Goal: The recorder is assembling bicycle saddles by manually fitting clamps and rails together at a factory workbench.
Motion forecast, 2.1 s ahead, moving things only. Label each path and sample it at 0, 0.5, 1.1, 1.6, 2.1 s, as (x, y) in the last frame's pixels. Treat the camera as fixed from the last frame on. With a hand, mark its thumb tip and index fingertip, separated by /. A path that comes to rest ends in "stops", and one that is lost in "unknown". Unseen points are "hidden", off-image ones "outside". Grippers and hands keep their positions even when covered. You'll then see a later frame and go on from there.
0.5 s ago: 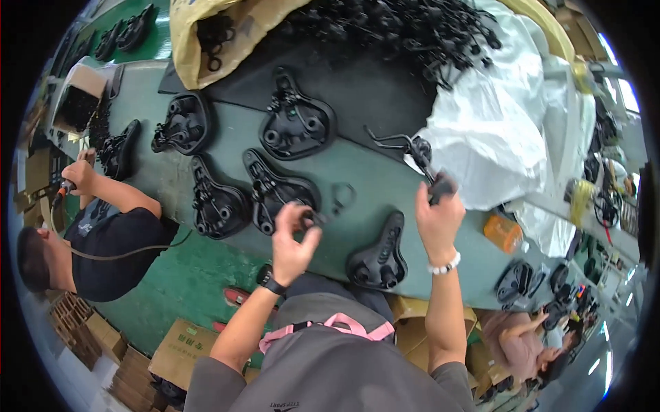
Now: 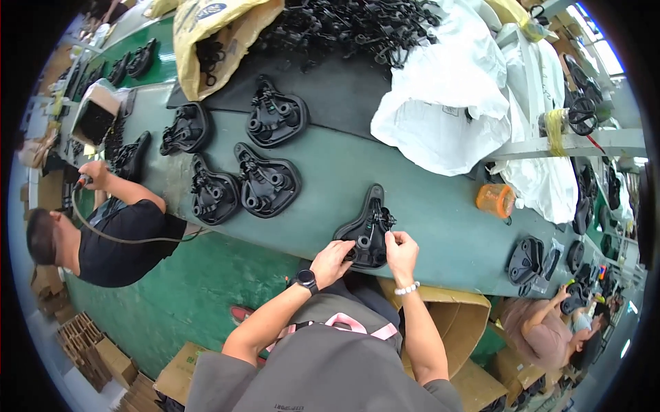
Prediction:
black bicycle saddle shell: (366, 233) (375, 226) (371, 246) (187, 166) (183, 170)
black saddle rail with clamp: (379, 222) (379, 221) (379, 231) (178, 170) (173, 176)
left hand: (349, 263)/(354, 241) (371, 240)/(357, 215) (372, 252)/(359, 224) (183, 177)/(187, 173) (163, 183)/(185, 182)
right hand: (389, 235)/(389, 238) (381, 235)/(395, 218) (384, 245)/(401, 238) (319, 246)/(326, 237) (321, 258)/(330, 251)

